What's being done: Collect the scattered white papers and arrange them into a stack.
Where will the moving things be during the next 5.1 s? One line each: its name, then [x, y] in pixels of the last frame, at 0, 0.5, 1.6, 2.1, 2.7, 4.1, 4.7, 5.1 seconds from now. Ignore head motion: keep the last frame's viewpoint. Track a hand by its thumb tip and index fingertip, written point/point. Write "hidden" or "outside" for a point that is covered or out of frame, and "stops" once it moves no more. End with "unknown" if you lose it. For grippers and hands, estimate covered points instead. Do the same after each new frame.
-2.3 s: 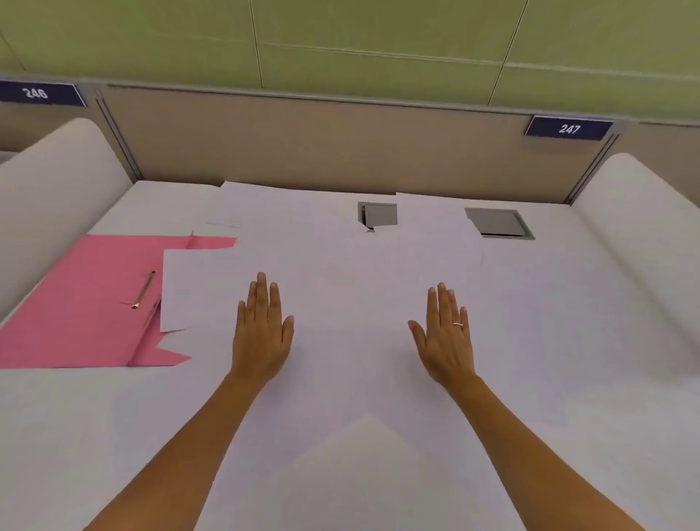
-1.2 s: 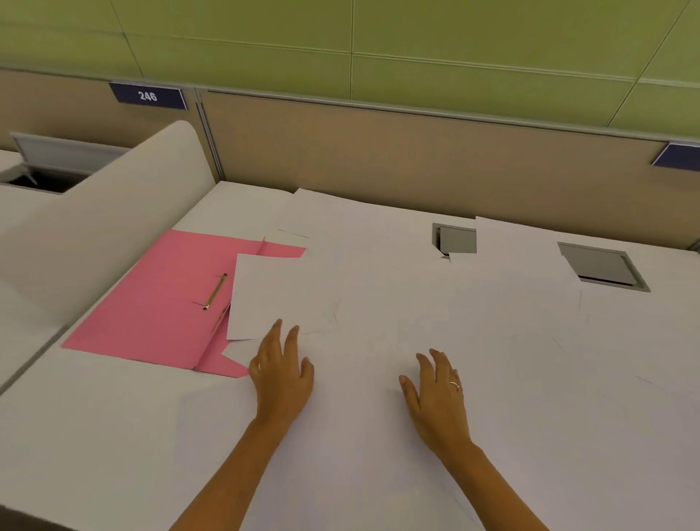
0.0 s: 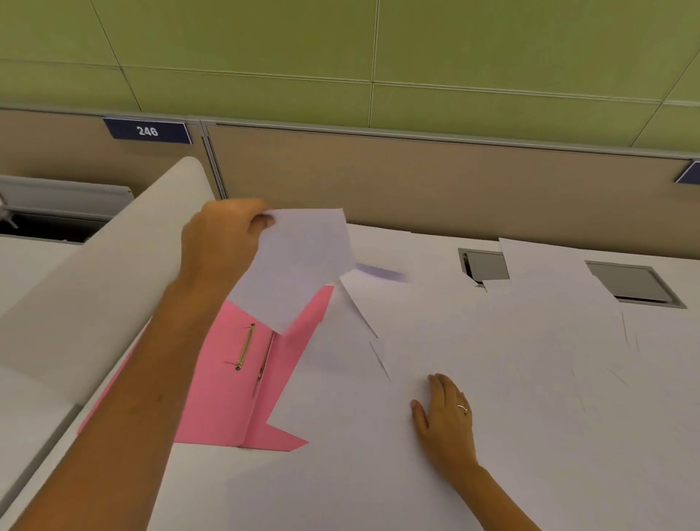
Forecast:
white paper sheet / stack: [295, 263] [367, 264] [427, 298] [428, 297] [427, 301] [450, 322] [450, 316] [444, 314]
white paper sheet: [381, 252] hidden [349, 252] [343, 247] [382, 196] hidden hidden hidden
white paper sheet: hidden hidden hidden hidden hidden [378, 280] [380, 274] [367, 239]
left hand: [266, 207]/[260, 209] [365, 199]/[340, 198] [324, 257]/[292, 261] [317, 240]/[305, 242] [382, 131]/[387, 125] [354, 281]/[330, 271] [345, 266]/[344, 275] [329, 259]/[329, 262]
right hand: [413, 398]/[428, 377] [413, 285]/[412, 276] [451, 289]/[455, 292] [453, 287]/[457, 290] [462, 280]/[459, 281] [486, 302]/[484, 302] [491, 304]/[490, 303] [485, 312]/[484, 312]

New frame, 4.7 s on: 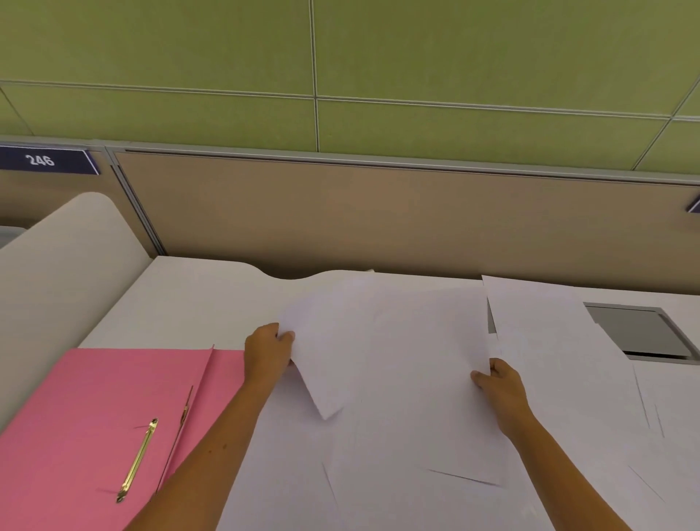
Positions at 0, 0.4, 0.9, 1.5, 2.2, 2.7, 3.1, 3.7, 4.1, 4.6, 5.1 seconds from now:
white paper sheet / stack: [427, 383] [418, 384] [406, 400] [410, 404] [412, 400] [411, 407] [402, 406] [404, 417] [409, 426] [410, 440] [410, 461]
white paper sheet: [334, 339] [309, 302] [400, 394] hidden hidden hidden hidden hidden hidden hidden hidden
white paper sheet: hidden [297, 431] [297, 431] [303, 409] [274, 372] [297, 283] [390, 409] hidden hidden hidden hidden
white paper sheet: hidden hidden hidden hidden hidden [260, 470] [260, 470] [282, 443] [297, 414] hidden outside
left hand: [288, 331]/[286, 342] [255, 333]/[256, 337] [358, 440]/[340, 416] [286, 379]/[257, 369] [256, 287]/[255, 292] [232, 204]/[241, 206] [330, 324]/[332, 312] [295, 366]/[276, 346] [284, 377]/[263, 378] [243, 267]/[248, 276] [340, 411]/[350, 408]
right hand: [475, 374]/[473, 371] [467, 387]/[466, 385] [455, 367]/[444, 379] [457, 388]/[459, 386] [457, 387]/[460, 385] [456, 389]/[457, 384] [479, 369]/[455, 384] [452, 400]/[454, 395] [459, 410]/[460, 402] [467, 426]/[465, 422] [495, 430]/[466, 443]

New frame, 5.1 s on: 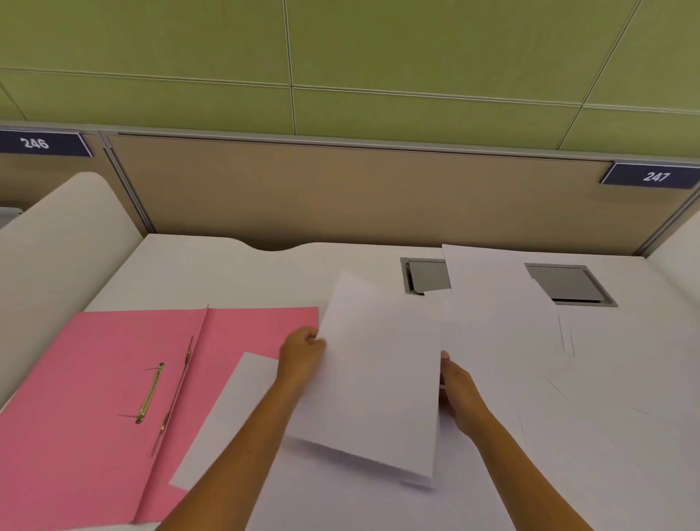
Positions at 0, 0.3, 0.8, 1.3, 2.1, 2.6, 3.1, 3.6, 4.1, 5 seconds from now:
white paper sheet / stack: [377, 383] [380, 388] [378, 389] [375, 390] [361, 372] [362, 383] [395, 353] [431, 377] [439, 406] [378, 462]
white paper sheet: [235, 422] [235, 422] [256, 435] [227, 409] [356, 351] hidden hidden hidden hidden hidden
white paper sheet: hidden hidden hidden [309, 511] [309, 511] [309, 511] outside outside [257, 463] [365, 453]
left hand: [319, 344]/[327, 342] [327, 359]/[323, 348] [252, 418]/[212, 394] [204, 311]/[206, 312] [352, 257]/[356, 264] [358, 301]/[364, 287] [318, 495]/[300, 443] [290, 485]/[280, 471] [244, 359]/[246, 356] [322, 381]/[337, 362]
right hand: [442, 353]/[422, 367] [422, 375]/[423, 374] [421, 380]/[424, 376] [421, 382]/[425, 381] [417, 352]/[408, 367] [406, 362]/[409, 358] [442, 349]/[448, 342] [483, 386]/[491, 377] [484, 402]/[486, 391] [427, 421]/[437, 414]

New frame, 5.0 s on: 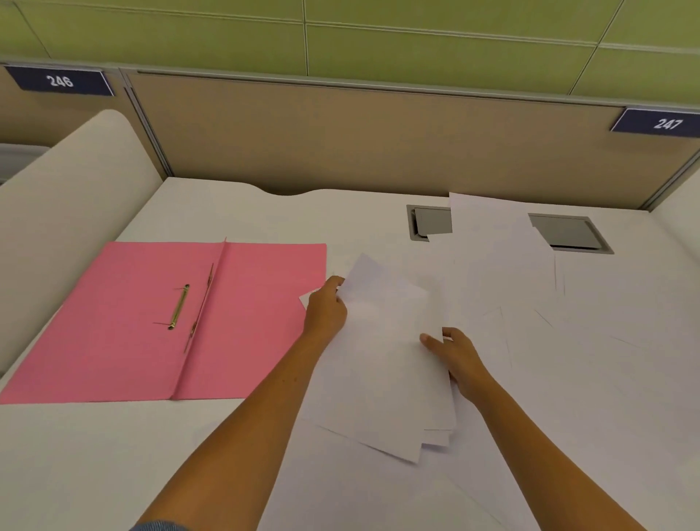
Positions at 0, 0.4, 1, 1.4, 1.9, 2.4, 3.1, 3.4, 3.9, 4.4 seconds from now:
white paper sheet / stack: [377, 367] [385, 351] [408, 345] [410, 345] [384, 343] [399, 334] [469, 330] stops
white paper sheet: [323, 482] [323, 482] [260, 476] [164, 406] [313, 323] hidden hidden hidden hidden hidden
white paper sheet: [327, 307] [327, 307] [327, 307] [327, 307] [327, 307] [327, 307] [369, 342] [383, 338] [373, 249] [475, 323]
left hand: [330, 298]/[344, 284] [314, 343]/[309, 331] [319, 396]/[302, 374] [228, 313]/[228, 309] [304, 302]/[314, 289] [324, 304]/[306, 295] [328, 317]/[307, 318] [356, 323]/[346, 318] [330, 230]/[319, 221] [448, 294]/[424, 284]
right hand: [422, 335]/[432, 334] [429, 337]/[440, 329] [448, 335]/[460, 328] [447, 335]/[458, 325] [447, 310]/[431, 324] [442, 324]/[452, 308] [509, 322]/[514, 309] [511, 322]/[514, 309] [511, 321]/[515, 309] [519, 303]/[511, 314]

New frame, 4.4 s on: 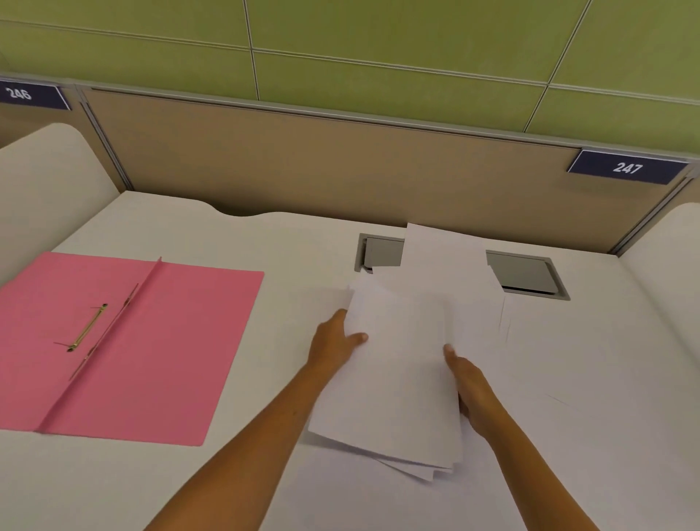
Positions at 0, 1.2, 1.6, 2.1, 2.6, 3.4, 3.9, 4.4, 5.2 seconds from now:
white paper sheet / stack: [390, 378] [447, 363] [446, 363] [446, 362] [400, 358] [362, 344] [317, 372] [311, 337] [292, 339]
white paper sheet: hidden [360, 319] [363, 317] [348, 309] [316, 292] [364, 341] hidden hidden hidden
overlapping white paper sheets: [451, 268] [451, 268] [451, 268] [451, 268] [451, 268] [451, 268] [451, 268] [451, 268] [443, 286]
left hand: [369, 334]/[350, 320] [340, 339]/[314, 319] [339, 338]/[314, 322] [304, 308]/[291, 305] [295, 346]/[294, 326] [284, 356]/[254, 352] [293, 354]/[298, 350] [270, 326]/[269, 316] [264, 324]/[265, 318]
right hand: [442, 350]/[440, 360] [487, 363]/[494, 354] [488, 363]/[494, 354] [488, 362]/[495, 352] [435, 357]/[445, 343] [401, 347]/[410, 329] [347, 355]/[365, 337] [393, 329]/[406, 318] [412, 325]/[410, 318]

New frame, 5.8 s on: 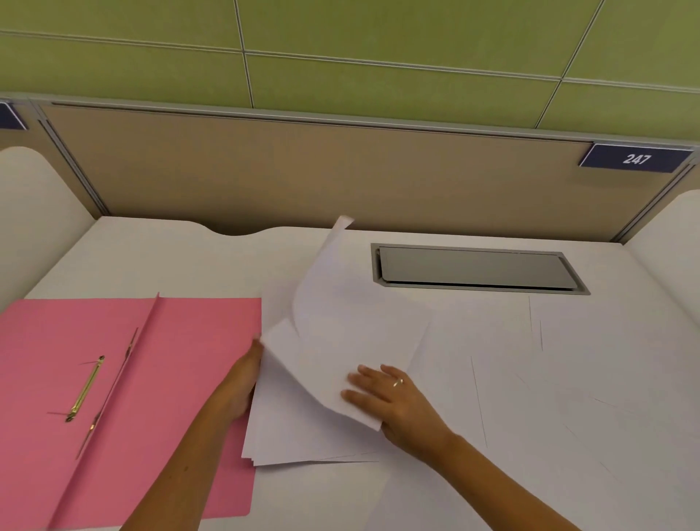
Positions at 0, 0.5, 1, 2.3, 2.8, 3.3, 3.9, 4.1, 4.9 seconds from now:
white paper sheet / stack: [306, 394] [320, 383] [323, 377] [295, 361] [307, 382] [317, 388] [310, 368] stops
overlapping white paper sheets: [350, 323] [338, 356] [338, 353] [326, 360] [330, 374] hidden hidden hidden hidden
white paper sheet: [470, 339] [470, 339] [470, 339] [480, 313] [479, 308] stops
left hand: [261, 332]/[285, 346] [300, 377]/[294, 353] [298, 376]/[296, 350] [261, 371]/[256, 350] [273, 384]/[268, 365] [254, 368]/[269, 374] [265, 367]/[268, 352] [267, 364]/[268, 353] [270, 363]/[271, 355]
right hand: [383, 405]/[346, 393] [353, 449]/[341, 427] [360, 342]/[396, 322] [518, 348]/[547, 346] [383, 363]/[400, 348] [369, 334]/[372, 319] [450, 339]/[476, 336] [486, 356]/[530, 366] [508, 345]/[519, 344]

